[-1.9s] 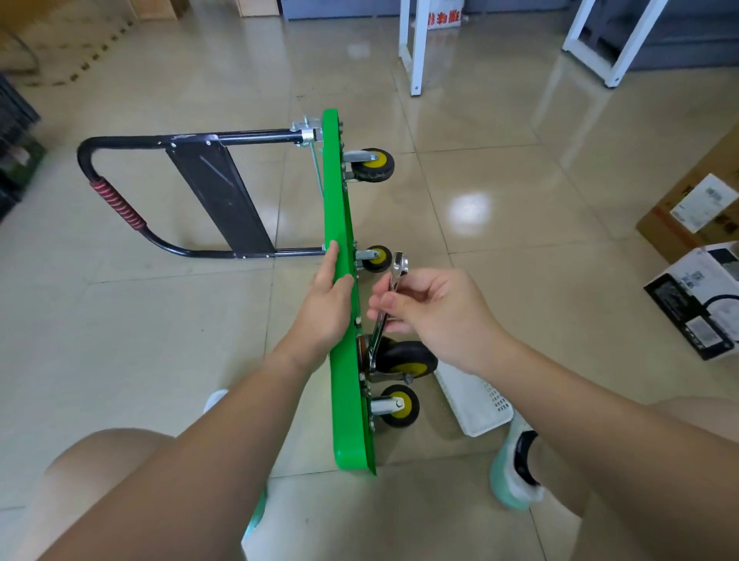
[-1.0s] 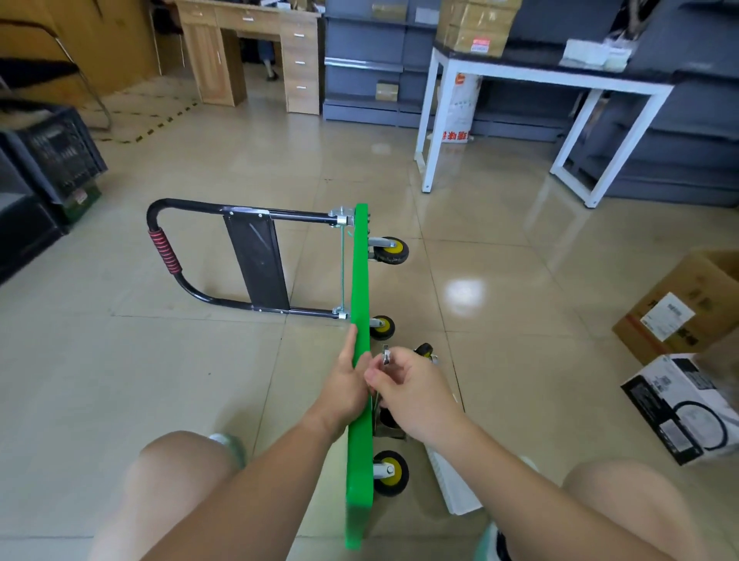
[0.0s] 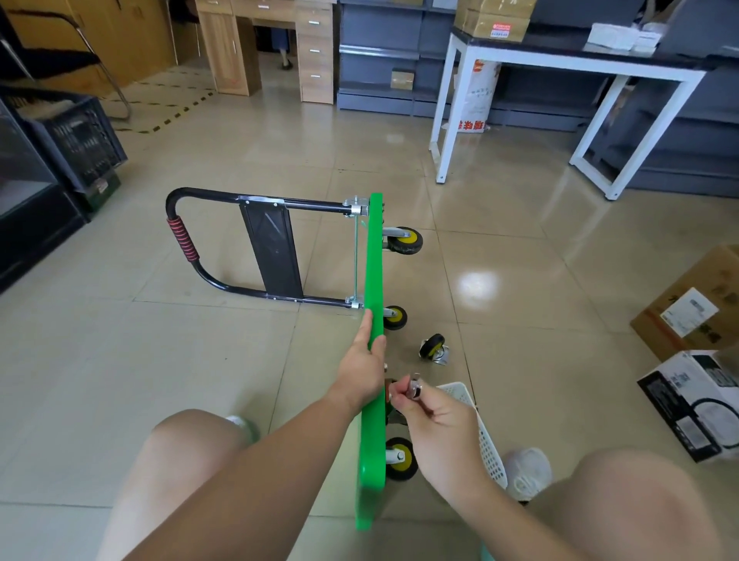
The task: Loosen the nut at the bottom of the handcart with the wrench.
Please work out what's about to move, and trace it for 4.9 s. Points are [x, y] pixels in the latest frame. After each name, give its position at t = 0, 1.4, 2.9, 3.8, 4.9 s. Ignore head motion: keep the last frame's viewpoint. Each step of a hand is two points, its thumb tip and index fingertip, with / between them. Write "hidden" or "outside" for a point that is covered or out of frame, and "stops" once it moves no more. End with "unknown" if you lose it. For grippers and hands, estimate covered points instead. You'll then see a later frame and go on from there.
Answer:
silver open-end wrench: [411, 391] [403, 361] [432, 383] [403, 357] [409, 391]
left hand: [378, 334]/[366, 305] [375, 342]/[368, 318] [374, 342]/[365, 315] [376, 344]/[371, 319] [376, 350]/[374, 323]
right hand: [395, 396]/[390, 387] [395, 353]/[391, 349] [421, 386]/[418, 380] [397, 349]/[392, 343] [397, 398]/[392, 391]

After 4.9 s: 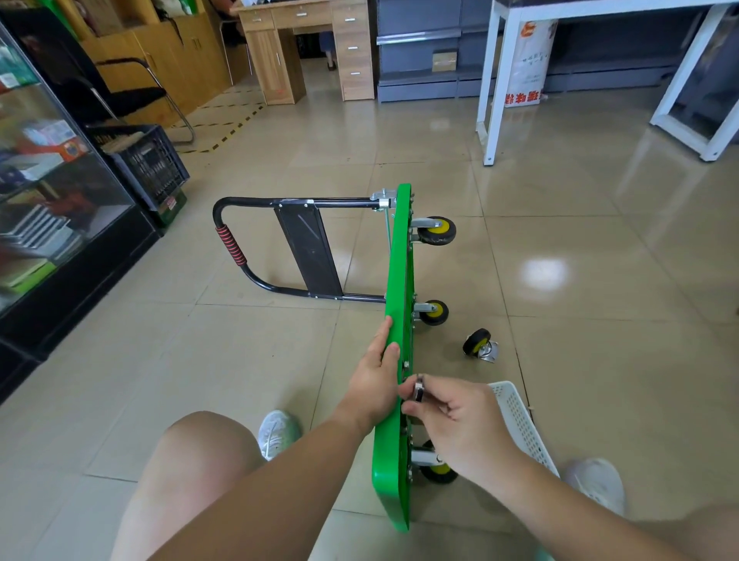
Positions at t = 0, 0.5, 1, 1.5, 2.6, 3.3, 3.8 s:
silver open-end wrench: [418, 396] [419, 353] [412, 362] [409, 376] [418, 356] [413, 365] [430, 453]
right hand: [407, 403]/[398, 395] [411, 347]/[407, 343] [407, 344]/[402, 337] [402, 382]/[391, 371] [413, 342]/[411, 342] [400, 369]/[397, 363] [435, 437]/[411, 431]

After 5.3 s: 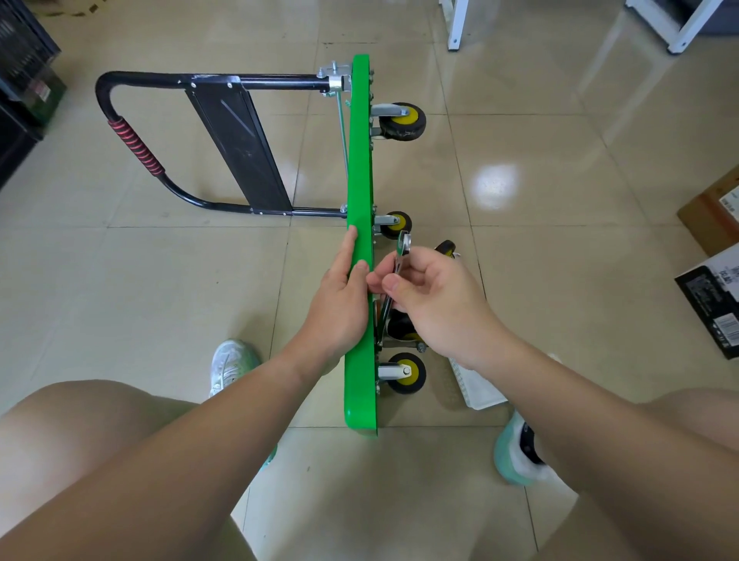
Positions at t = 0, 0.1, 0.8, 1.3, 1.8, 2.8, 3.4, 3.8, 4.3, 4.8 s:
silver open-end wrench: [391, 289] [393, 291] [419, 363] [403, 281] [388, 292] [413, 298] [382, 287] [397, 334] [426, 327] [393, 286]
right hand: [384, 280]/[376, 272] [387, 288]/[377, 277] [411, 363]/[405, 345] [397, 268]/[392, 260] [375, 287]/[370, 275] [406, 299]/[402, 282] [371, 275]/[365, 263] [383, 349]/[375, 338] [412, 331]/[412, 310] [383, 275]/[378, 266]

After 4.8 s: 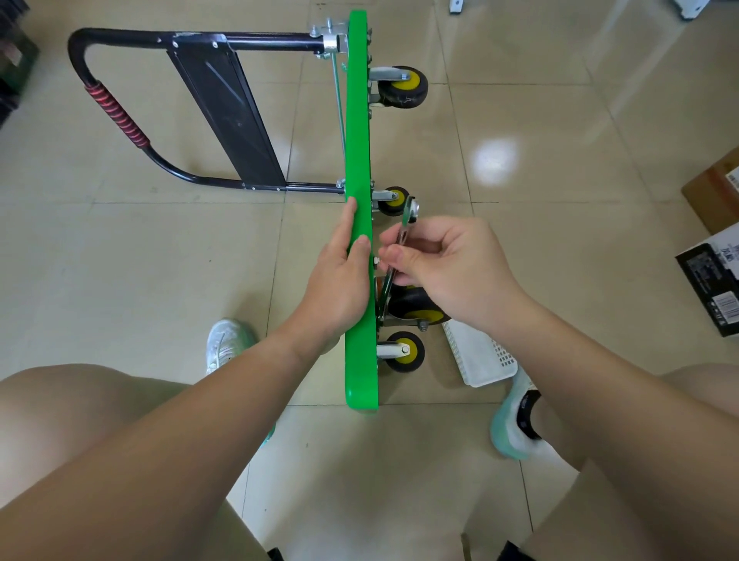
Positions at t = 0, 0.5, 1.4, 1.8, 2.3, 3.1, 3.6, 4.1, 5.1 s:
silver open-end wrench: [396, 261] [397, 284] [428, 274] [391, 265] [407, 315] [428, 269] [396, 264] [421, 329] [483, 355]
right hand: [385, 250]/[380, 240] [382, 291]/[380, 278] [419, 267]/[419, 246] [381, 256]/[374, 240] [389, 326]/[380, 315] [412, 275]/[416, 255] [380, 260]/[380, 245] [408, 325]/[398, 314] [487, 331]/[495, 324]

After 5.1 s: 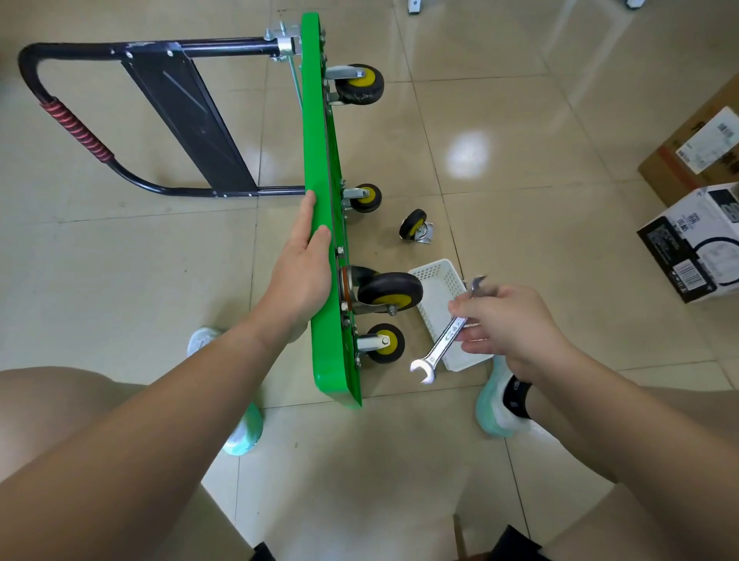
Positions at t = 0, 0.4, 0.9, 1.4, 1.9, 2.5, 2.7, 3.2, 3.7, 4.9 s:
silver open-end wrench: [448, 332] [441, 369] [410, 395] [407, 376] [379, 383] [368, 388] [367, 388] [364, 379] [362, 379] [364, 373]
right hand: [450, 308]/[458, 302] [459, 376]/[447, 372] [434, 415]/[405, 409] [413, 378]/[391, 393] [376, 382]/[360, 397] [362, 390]/[353, 401] [362, 386]/[356, 400] [356, 399]/[352, 392] [357, 396]/[347, 386] [360, 401]/[351, 363]

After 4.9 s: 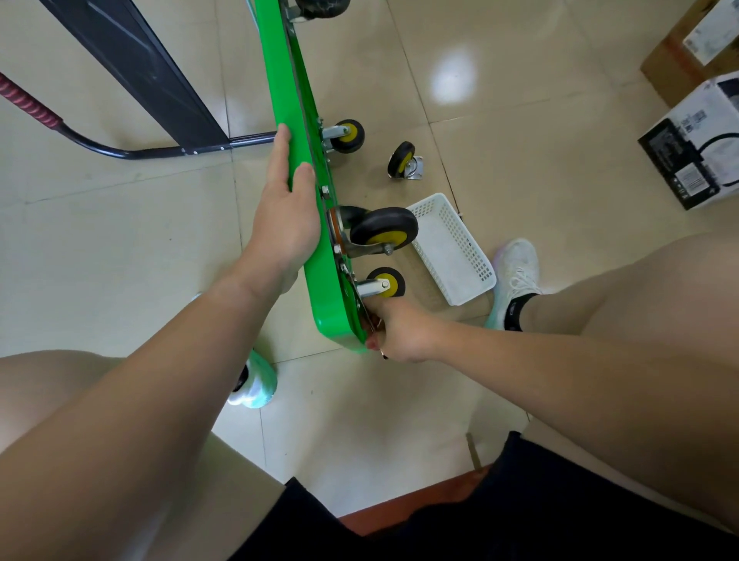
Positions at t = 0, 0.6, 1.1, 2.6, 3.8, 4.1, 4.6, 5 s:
silver open-end wrench: [367, 315] [359, 303] [364, 294] [374, 320] [378, 306] [377, 316] [372, 324] [378, 301]
right hand: [367, 342]/[354, 307] [374, 332]/[362, 317] [372, 315]/[360, 308] [375, 335]/[370, 337] [386, 329]/[386, 325] [374, 336]/[374, 337] [369, 337]/[376, 350] [381, 315]/[375, 313]

